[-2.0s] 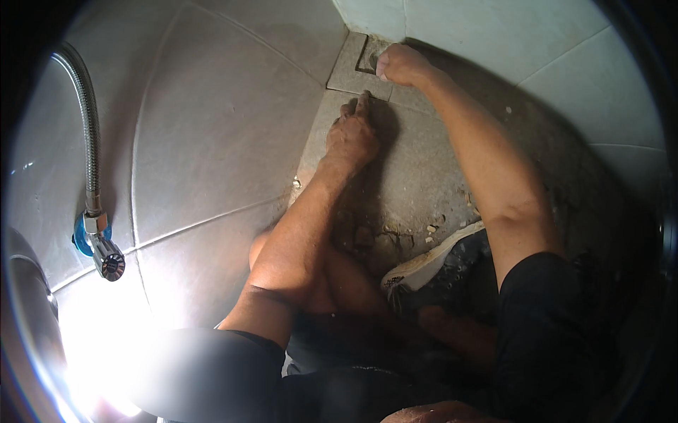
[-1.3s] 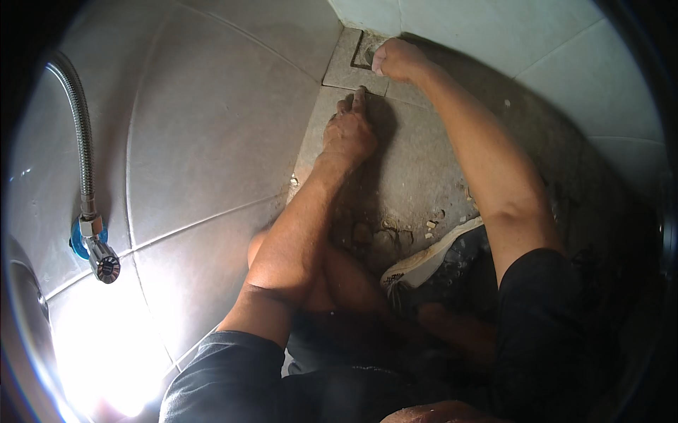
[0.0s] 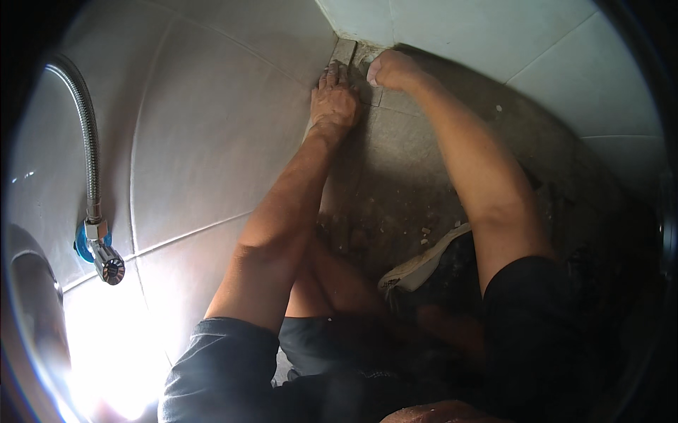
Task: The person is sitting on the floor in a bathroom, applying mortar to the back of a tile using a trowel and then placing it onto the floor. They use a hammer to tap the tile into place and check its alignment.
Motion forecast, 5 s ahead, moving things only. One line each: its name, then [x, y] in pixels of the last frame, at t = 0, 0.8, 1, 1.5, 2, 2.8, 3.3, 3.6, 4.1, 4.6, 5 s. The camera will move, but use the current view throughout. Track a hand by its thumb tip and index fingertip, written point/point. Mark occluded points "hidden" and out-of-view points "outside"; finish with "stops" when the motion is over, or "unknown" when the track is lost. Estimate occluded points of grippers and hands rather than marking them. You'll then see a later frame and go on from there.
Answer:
L-shaped cut tile: [345, 61] [341, 79] [343, 79] [347, 77] [438, 120] [515, 266] stops
hatchet with wooden handle: hidden hidden hidden hidden hidden [557, 220] [559, 222] [574, 219] [564, 299] [555, 376] [522, 315]
left hand: [355, 87]/[343, 67] [376, 128]/[350, 97] [378, 128]/[350, 97] [364, 130]/[340, 112] [346, 130]/[328, 113] [352, 125]/[335, 109] [357, 123]/[338, 110] [357, 127]/[342, 111] [344, 153]/[322, 160] [469, 230]/[447, 228] [483, 287]/[477, 281]
right hand: [375, 81]/[372, 78] [376, 79]/[374, 76] [377, 80]/[376, 76] [368, 75]/[371, 73] [483, 121]/[476, 113] [539, 267]/[540, 261] [549, 233]/[563, 220] [565, 212]/[580, 202] [584, 261]/[564, 239] [569, 354]/[559, 364] [532, 315]/[528, 310]

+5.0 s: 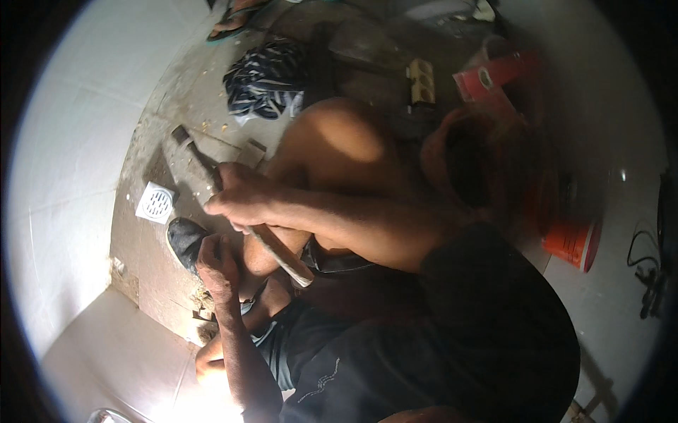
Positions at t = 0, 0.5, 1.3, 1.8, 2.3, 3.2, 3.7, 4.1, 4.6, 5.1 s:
hatchet with wooden handle: [233, 201] [226, 217] [222, 264] [182, 297] [181, 315] [183, 293] [149, 293] [142, 295] stops
left hand: [222, 236]/[223, 237] [222, 230]/[219, 225] [154, 249]/[190, 222] [147, 257]/[163, 264] [149, 273]/[159, 269] [157, 296]/[159, 289] [184, 318]/[168, 312] [193, 320]/[184, 321] [194, 318]/[182, 316] [194, 319]/[177, 315]
right hand: [210, 208]/[221, 201] [216, 224]/[219, 214] [226, 277]/[226, 252] [443, 271]/[444, 271] [443, 263]/[441, 256] [177, 309]/[173, 295] [147, 305]/[148, 298] [144, 309]/[141, 300] [147, 304]/[146, 301] [146, 306]/[141, 297]

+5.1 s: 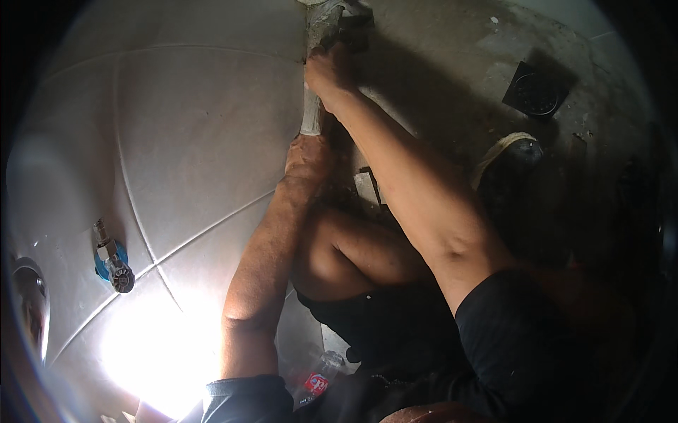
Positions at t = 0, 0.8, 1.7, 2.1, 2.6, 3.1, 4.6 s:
hatchet with wooden handle: [318, 60] [340, 64] [500, 212] [501, 206] [500, 211] [501, 217] [624, 166]
left hand: [338, 155]/[324, 124] [342, 148]/[329, 116] [333, 27]/[314, 10] [322, 19]/[310, 17] [304, 15]/[306, 15] [312, 48]/[318, 40] unknown
right hand: [310, 75]/[316, 60] [329, 48]/[328, 54] [488, 262]/[490, 228] [489, 261]/[492, 234] [486, 261]/[489, 235] [485, 258]/[487, 231] [613, 276]/[617, 271]

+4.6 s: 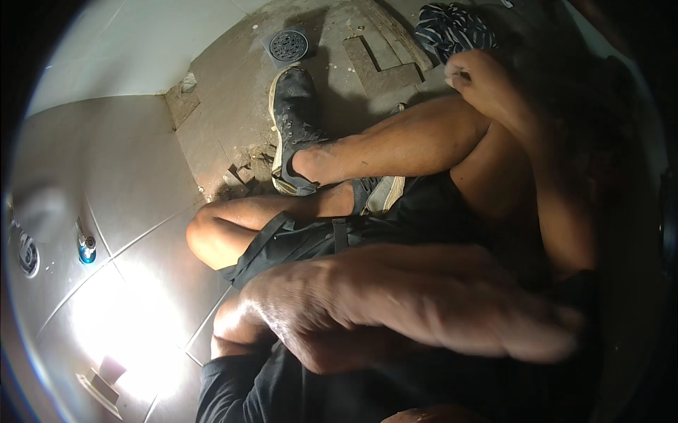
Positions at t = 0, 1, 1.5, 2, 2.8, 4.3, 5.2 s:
L-shaped cut tile: [373, 74] [344, 85] [312, 155] [267, 163] [487, 165] [553, 246] [568, 239]
mortar trowel: hidden hidden [588, 223] [588, 223] [576, 246] [587, 288] [579, 299]
left hand: outside/[530, 375] [272, 137]/[274, 119] [315, 142]/[338, 128] [242, 146]/[272, 124] [497, 179]/[495, 127] [553, 244]/[566, 222] [566, 233]/[579, 219]
right hand: [449, 78]/[449, 72] [369, 95]/[359, 58] [455, 168]/[454, 168] [561, 205]/[564, 196] [549, 235]/[552, 229] [546, 250]/[555, 249] [542, 252]/[551, 246]

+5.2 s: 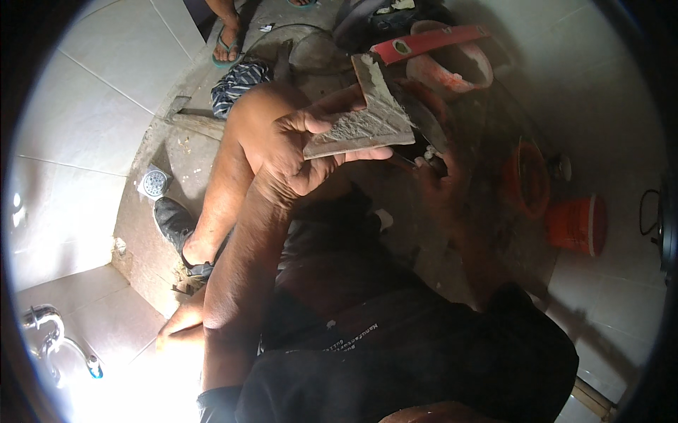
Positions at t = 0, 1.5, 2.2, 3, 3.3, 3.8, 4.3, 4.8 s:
L-shaped cut tile: [374, 121] [339, 112] [291, 88] [265, 116] [278, 127] [271, 126] [298, 111] [315, 88]
mortar trowel: [428, 143] [408, 111] [398, 122] [424, 128] [402, 137] [396, 141] [391, 114] [370, 141]
left hand: [324, 121]/[371, 97] [302, 111]/[330, 89] [264, 100]/[297, 64] [204, 129]/[256, 75] [211, 117]/[263, 94] [224, 110]/[268, 87] [253, 84]/[293, 66] [260, 70]/[303, 51]
right hand: [421, 160]/[428, 148] [425, 155]/[428, 141] [421, 156]/[431, 148] [447, 146]/[450, 136] [426, 151]/[430, 150] [422, 157]/[426, 151] [439, 152]/[435, 152] [393, 172]/[401, 161]

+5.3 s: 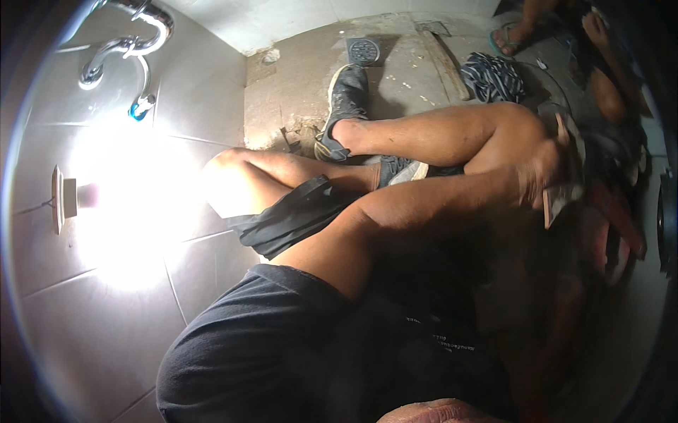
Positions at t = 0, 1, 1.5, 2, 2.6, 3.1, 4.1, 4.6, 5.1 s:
L-shaped cut tile: [567, 169] [545, 197] [557, 199] [575, 192] [556, 165] [527, 198] [525, 193] [530, 182] [540, 180]
mortar trowel: [551, 251] [548, 265] [578, 254] [570, 241] [591, 250] [575, 240] [548, 259] [536, 262] [535, 255]
left hand: [558, 150]/[563, 171] [552, 158]/[563, 186] [565, 147]/[583, 174] [571, 137]/[597, 165] [562, 118]/[580, 139] [544, 140]/[560, 165] [538, 136]/[549, 151] [537, 123]/[551, 141] [543, 119]/[562, 140]
right hand: [560, 276]/[561, 278] [559, 277]/[555, 281] [543, 278]/[549, 270] [547, 250]/[559, 256] [570, 294]/[566, 283] [587, 281]/[584, 276] [577, 284]/[554, 297] [566, 290]/[542, 301] [550, 300]/[548, 292]

